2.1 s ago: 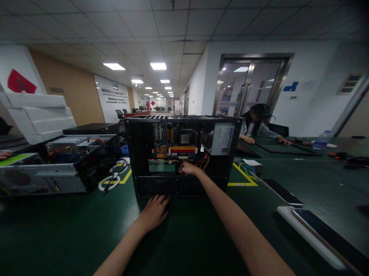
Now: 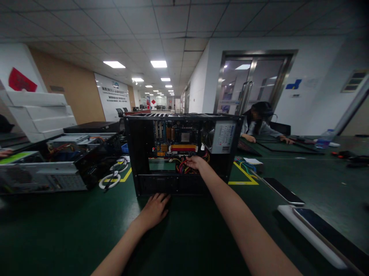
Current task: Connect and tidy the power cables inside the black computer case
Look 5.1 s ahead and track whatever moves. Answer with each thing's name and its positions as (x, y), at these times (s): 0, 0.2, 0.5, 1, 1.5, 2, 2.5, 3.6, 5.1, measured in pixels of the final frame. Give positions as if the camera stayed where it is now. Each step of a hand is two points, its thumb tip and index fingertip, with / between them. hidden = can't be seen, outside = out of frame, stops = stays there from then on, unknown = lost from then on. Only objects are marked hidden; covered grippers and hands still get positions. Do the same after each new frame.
right hand: (187, 159)/(187, 157) (187, 159)/(186, 157) (187, 159)/(187, 157) (185, 159)/(185, 160) (190, 159)/(187, 157) (181, 172)/(179, 172) (182, 178)/(180, 178) (183, 179)/(183, 180) (185, 162)/(184, 160)

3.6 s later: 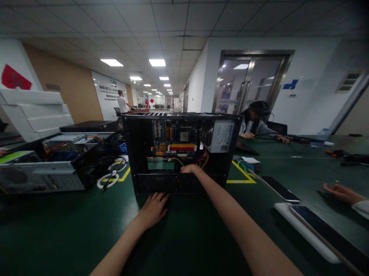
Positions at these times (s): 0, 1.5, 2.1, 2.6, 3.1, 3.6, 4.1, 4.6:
right hand: (182, 178)/(182, 179) (184, 161)/(182, 159) (185, 161)/(184, 160) (185, 160)/(184, 158) (185, 159)/(185, 157) (184, 159)/(184, 159) (186, 159)/(186, 159) (179, 171)/(178, 172)

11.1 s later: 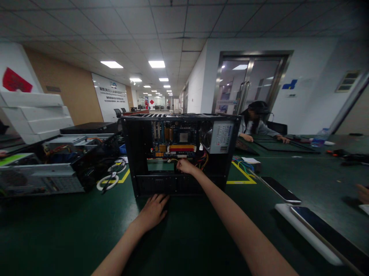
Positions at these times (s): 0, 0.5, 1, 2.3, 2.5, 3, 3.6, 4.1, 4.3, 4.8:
right hand: (179, 169)/(177, 170) (180, 178)/(179, 179) (182, 180)/(182, 181) (178, 172)/(178, 171) (177, 167)/(176, 166) (182, 160)/(182, 161) (185, 162)/(184, 161) stops

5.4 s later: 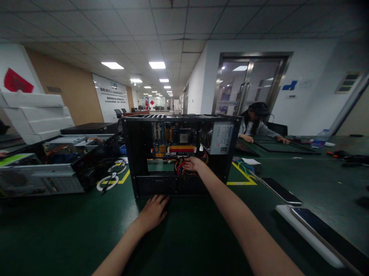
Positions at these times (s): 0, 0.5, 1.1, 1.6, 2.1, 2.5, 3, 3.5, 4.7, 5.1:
right hand: (186, 160)/(185, 160) (186, 158)/(187, 159) (180, 165)/(179, 166) (178, 176)/(177, 176) (181, 179)/(180, 180) (182, 181)/(182, 182) (181, 180)/(181, 178) (178, 170)/(177, 170) (185, 163)/(184, 162) (185, 163)/(184, 161)

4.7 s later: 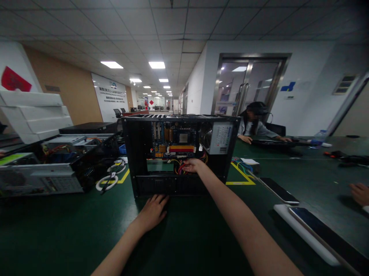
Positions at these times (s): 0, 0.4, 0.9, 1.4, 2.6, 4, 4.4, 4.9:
right hand: (184, 163)/(184, 162) (185, 163)/(183, 161) (184, 161)/(184, 160) (184, 160)/(183, 160) (179, 164)/(177, 164) (182, 181)/(181, 181) (183, 181)/(182, 180) unknown

